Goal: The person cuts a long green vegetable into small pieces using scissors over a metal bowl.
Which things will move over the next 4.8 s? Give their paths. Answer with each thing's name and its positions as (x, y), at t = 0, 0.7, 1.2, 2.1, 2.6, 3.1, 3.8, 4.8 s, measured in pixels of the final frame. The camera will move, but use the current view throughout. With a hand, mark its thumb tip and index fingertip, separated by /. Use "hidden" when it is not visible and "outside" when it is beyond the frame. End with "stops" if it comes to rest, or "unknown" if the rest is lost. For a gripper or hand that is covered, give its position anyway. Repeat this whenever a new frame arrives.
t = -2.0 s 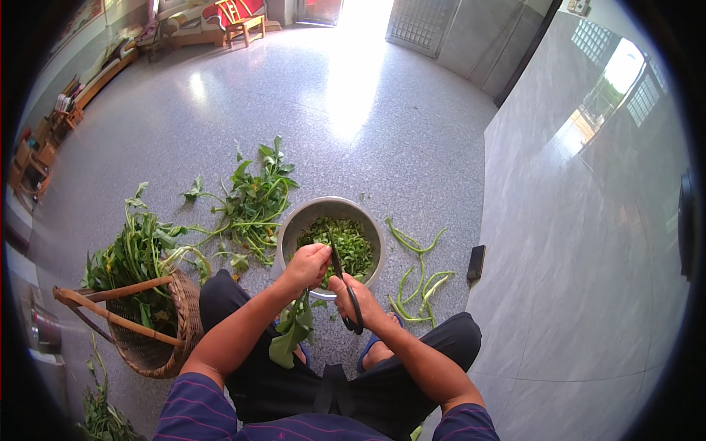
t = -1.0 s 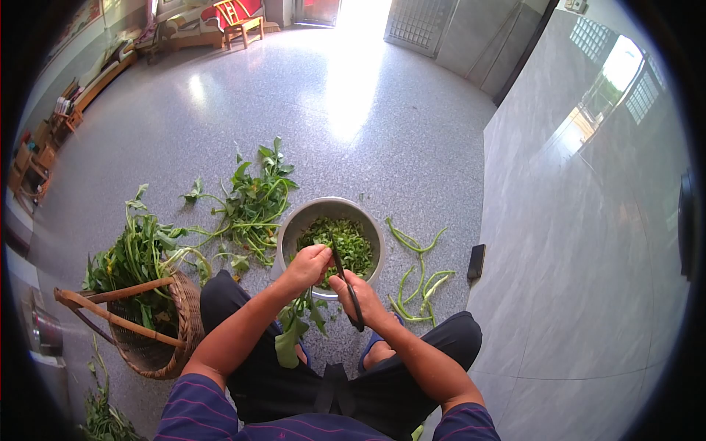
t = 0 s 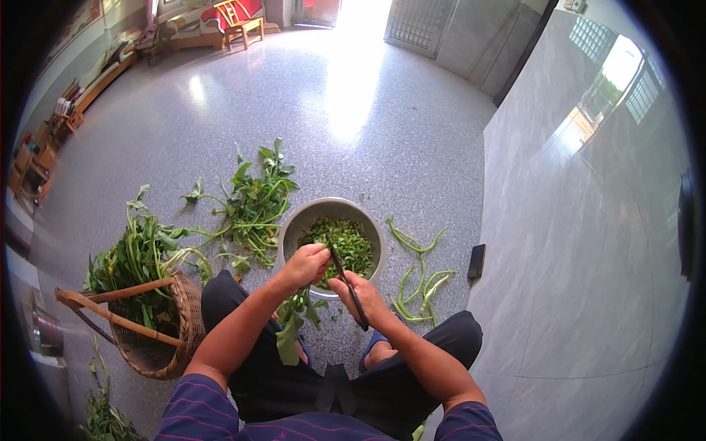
black scissors: (344, 279) (359, 262) (371, 261) (350, 273) (350, 273) (351, 275) stops
left hand: (330, 250)/(324, 261) (336, 260)/(333, 270) (348, 270)/(347, 278) (327, 244)/(332, 257) (325, 242)/(330, 254) stops
right hand: (331, 281)/(337, 284) (342, 269)/(342, 260) (353, 265)/(354, 260) (339, 274)/(339, 279) (342, 270)/(339, 282) (338, 276)/(340, 283) stops

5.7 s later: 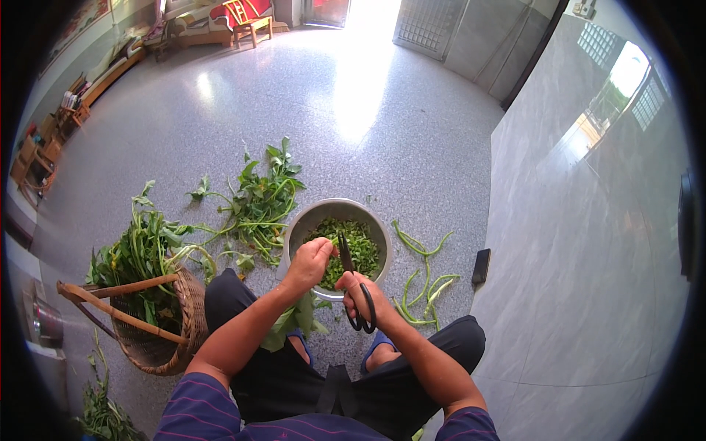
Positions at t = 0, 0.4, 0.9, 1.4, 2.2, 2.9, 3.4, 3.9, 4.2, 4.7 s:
black scissors: (353, 279) (349, 281) (353, 279) (347, 282) (372, 258) (384, 255) (352, 276) stops
left hand: (330, 243)/(334, 255) (332, 247)/(332, 252) (331, 243)/(332, 255) (333, 247)/(328, 255) (342, 256)/(347, 245) (346, 267)/(340, 275) (327, 246)/(325, 262) stops
right hand: (343, 275)/(340, 290) (339, 280)/(340, 291) (341, 277)/(343, 289) (335, 283)/(341, 287) (350, 264)/(357, 248) (360, 258)/(367, 247) (343, 275)/(337, 274) (339, 279)/(340, 286) stops

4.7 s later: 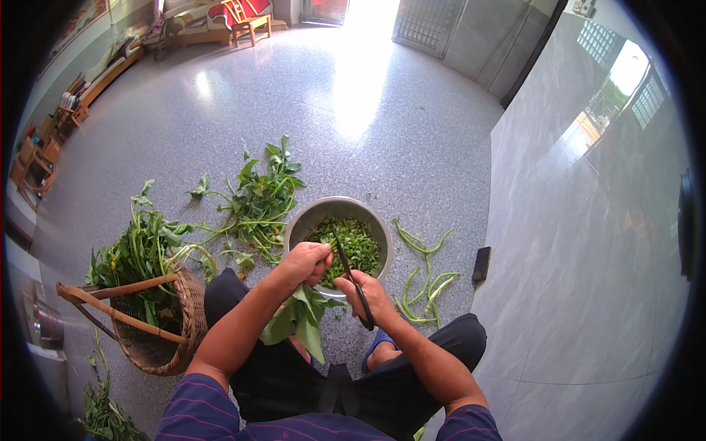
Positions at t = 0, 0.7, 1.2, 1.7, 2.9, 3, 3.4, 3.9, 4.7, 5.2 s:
black scissors: (351, 277) (349, 278) (351, 278) (348, 280) (348, 278) (352, 277) (351, 279) (349, 278) (377, 262) (391, 256)
bunch of leafy green stems: (303, 299) (304, 299) (306, 299) (305, 299) (308, 299) (309, 297) (309, 299) (307, 300) (305, 315) (309, 306)
left hand: (328, 244)/(326, 262) (330, 245)/(328, 262) (330, 243)/(329, 260) (331, 243)/(330, 261) (332, 246)/(332, 261) (330, 242)/(331, 257) (336, 249)/(335, 261) (333, 251)/(333, 263) (348, 275)/(347, 298) (356, 279)/(351, 278)
right hand: (338, 280)/(341, 284) (338, 280)/(339, 285) (340, 278)/(340, 288) (336, 282)/(340, 283) (335, 281)/(341, 287) (339, 279)/(342, 286) (336, 284)/(352, 281) (336, 283)/(346, 282) (353, 280)/(357, 257) (368, 269)/(376, 254)

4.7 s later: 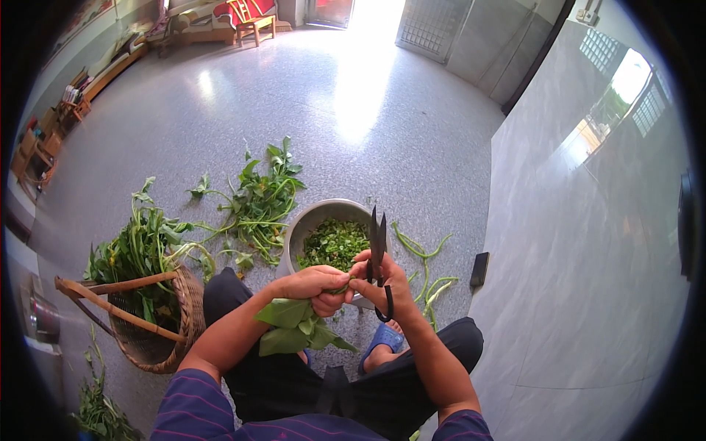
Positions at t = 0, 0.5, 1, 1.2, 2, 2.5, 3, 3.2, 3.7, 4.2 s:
black scissors: (378, 265) (392, 259) (383, 262) (361, 276) (358, 279) (355, 278) stops
bunch of leafy green stems: (306, 315) (309, 307) (316, 303) (317, 298) stops
left hand: (349, 277)/(348, 299) (357, 281)/(352, 281) (345, 260)/(339, 267) (336, 246)/(334, 256) stops
right hand: (354, 282)/(359, 260) (368, 271)/(377, 257) (361, 265)/(369, 254) (347, 279)/(352, 274) (343, 279)/(349, 282) (342, 280)/(349, 277) (340, 281)/(347, 283) (342, 279)/(345, 285) (339, 283)/(345, 282) (339, 281)/(343, 289)

